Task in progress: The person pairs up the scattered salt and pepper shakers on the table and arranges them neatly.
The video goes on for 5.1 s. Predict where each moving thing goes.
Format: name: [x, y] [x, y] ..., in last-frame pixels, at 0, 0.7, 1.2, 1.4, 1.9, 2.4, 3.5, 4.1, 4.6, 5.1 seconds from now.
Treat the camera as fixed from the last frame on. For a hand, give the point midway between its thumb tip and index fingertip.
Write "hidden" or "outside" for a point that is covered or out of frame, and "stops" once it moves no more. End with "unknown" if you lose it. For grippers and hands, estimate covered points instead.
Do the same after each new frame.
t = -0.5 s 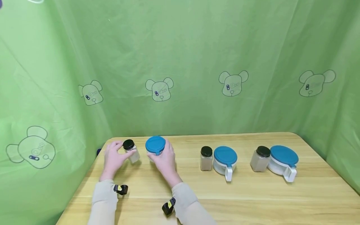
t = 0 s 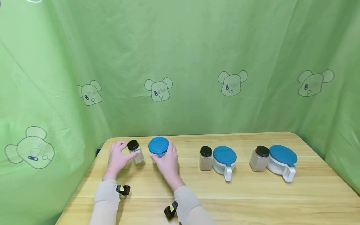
glass shaker with black lid: [136, 152] [142, 153] [145, 154] [146, 155] [149, 156] [151, 157] [154, 160] stops
white seasoning pot with blue lid: [159, 148] [165, 150] [170, 151] [171, 152] [172, 153] [173, 155] [172, 157] stops
left hand: [144, 147] [151, 148] [154, 149] [156, 150] [158, 151] [161, 152] [165, 156] stops
right hand: [168, 146] [174, 148] [179, 149] [180, 150] [181, 151] [183, 154] [182, 155] stops

